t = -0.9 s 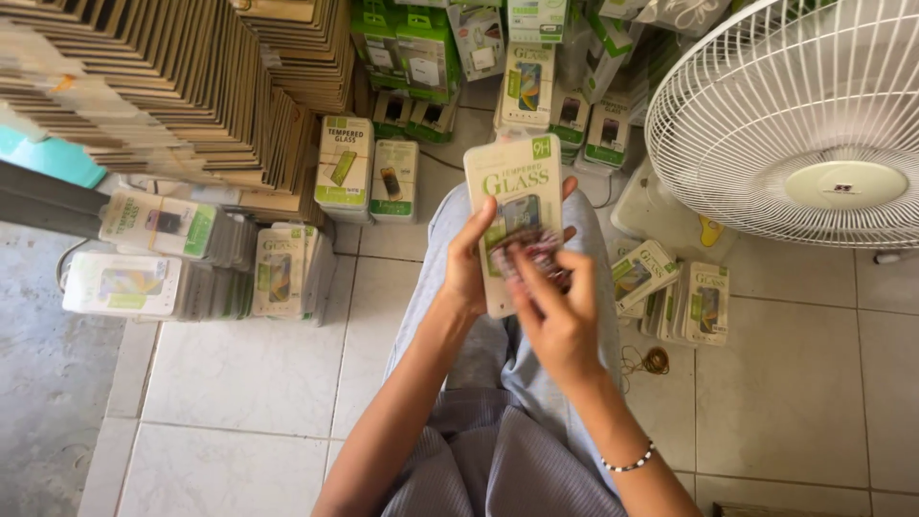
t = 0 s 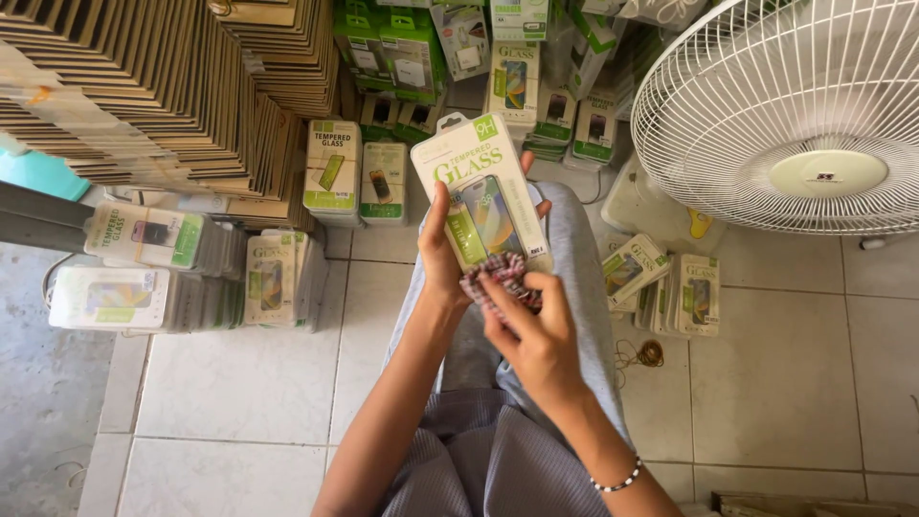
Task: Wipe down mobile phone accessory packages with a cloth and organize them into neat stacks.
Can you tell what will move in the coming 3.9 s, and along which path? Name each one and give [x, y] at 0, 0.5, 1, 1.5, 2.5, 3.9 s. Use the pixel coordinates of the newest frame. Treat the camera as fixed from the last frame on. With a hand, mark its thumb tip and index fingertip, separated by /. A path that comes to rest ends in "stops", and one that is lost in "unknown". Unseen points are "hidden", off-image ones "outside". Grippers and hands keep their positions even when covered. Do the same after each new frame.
white and green tempered glass package: [482, 205] [507, 219] [498, 222] [477, 216] [497, 214] [489, 235]
red and white checkered cloth: [498, 283] [479, 263] [505, 252] [512, 280] [510, 318] [468, 307]
left hand: [435, 177]/[494, 137] [432, 188]/[496, 148] [438, 195]/[513, 168] [441, 191]/[494, 170] [491, 216]/[489, 159] [497, 235]/[518, 236]
right hand: [488, 312]/[486, 277] [460, 291]/[452, 260] [498, 270]/[491, 239] [500, 301]/[495, 267] [500, 327]/[483, 317] [465, 337]/[451, 310]

